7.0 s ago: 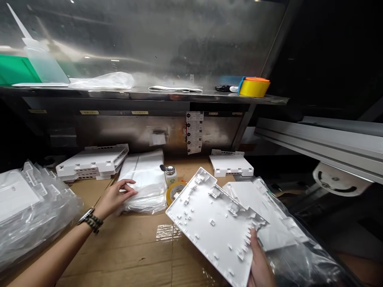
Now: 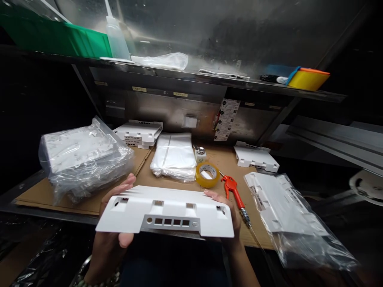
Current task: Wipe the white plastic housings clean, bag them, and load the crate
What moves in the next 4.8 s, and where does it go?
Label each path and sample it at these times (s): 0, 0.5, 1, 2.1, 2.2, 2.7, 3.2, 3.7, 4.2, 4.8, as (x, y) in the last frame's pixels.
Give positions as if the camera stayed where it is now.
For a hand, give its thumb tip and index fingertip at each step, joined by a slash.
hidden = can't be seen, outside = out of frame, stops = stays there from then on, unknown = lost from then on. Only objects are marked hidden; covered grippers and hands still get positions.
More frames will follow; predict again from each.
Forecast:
white plastic housing: (166, 212) (179, 220) (150, 194) (148, 193) (150, 194) (166, 197) (169, 203) (173, 205) (168, 200) (156, 196)
small white wiping pad: (206, 175) (206, 175) hidden (151, 224) (163, 213) (183, 238) (227, 199) (227, 197) (241, 200) (211, 158)
left hand: (127, 236)/(127, 187) (120, 194)/(146, 187) (118, 203)/(126, 179) (128, 210)/(131, 188) (129, 211)/(130, 188) (132, 202)/(143, 189) unknown
right hand: (211, 213)/(214, 198) (218, 219)/(218, 208) (202, 167)/(206, 168) (154, 225)/(153, 216) (160, 218)/(160, 209) (181, 239)/(183, 229) (230, 192)/(223, 189) (229, 192)/(228, 190) (242, 199)/(243, 194) (209, 158)/(208, 155)

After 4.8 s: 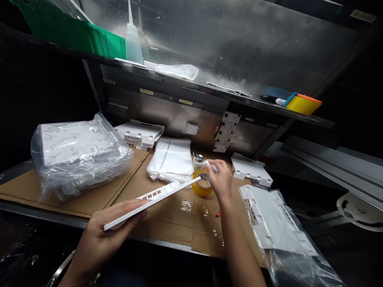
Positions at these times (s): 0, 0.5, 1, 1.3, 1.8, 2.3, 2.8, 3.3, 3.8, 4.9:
white plastic housing: (154, 201) (140, 193) (142, 192) (150, 195) (152, 200) (155, 203) (153, 204) (156, 203) (156, 194) (127, 204)
small white wiping pad: (211, 167) (199, 157) (205, 152) (165, 198) (178, 200) (190, 194) (229, 177) (186, 196) (170, 219) (196, 200)
left hand: (146, 216)/(146, 204) (134, 208)/(133, 196) (134, 208)/(135, 198) (141, 212)/(147, 202) (143, 218)/(152, 208) (144, 221)/(154, 211) (140, 220)/(143, 214) (144, 216)/(147, 212) (128, 191)/(143, 186) (90, 201)/(102, 189)
right hand: (209, 167)/(207, 164) (200, 155)/(201, 157) (202, 152)/(201, 152) (162, 199)/(162, 192) (173, 197)/(171, 194) (181, 194)/(178, 193) (224, 170)/(223, 171) (188, 200)/(187, 191) (169, 224)/(167, 214) (199, 204)/(196, 197)

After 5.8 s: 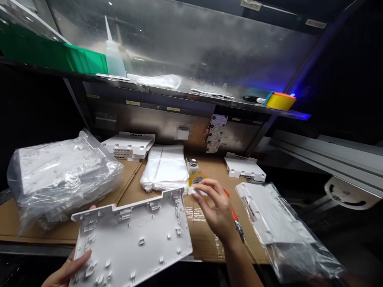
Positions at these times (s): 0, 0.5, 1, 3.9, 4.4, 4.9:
white plastic housing: (133, 241) (147, 240) (157, 220) outside hidden hidden
small white wiping pad: (195, 191) (203, 188) (169, 194) (200, 187) (200, 187) hidden
red air blow gun: (231, 209) (231, 209) (231, 209) hidden (235, 200) (229, 197)
left hand: (94, 262)/(87, 243) (118, 244)/(106, 221) (158, 218)/(149, 195) outside unknown
right hand: (199, 195)/(195, 189) (202, 192)/(199, 187) (170, 200)/(164, 193) unknown

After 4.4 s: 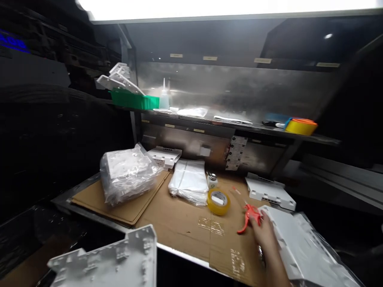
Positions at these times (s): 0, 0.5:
red air blow gun: (252, 217) (246, 213)

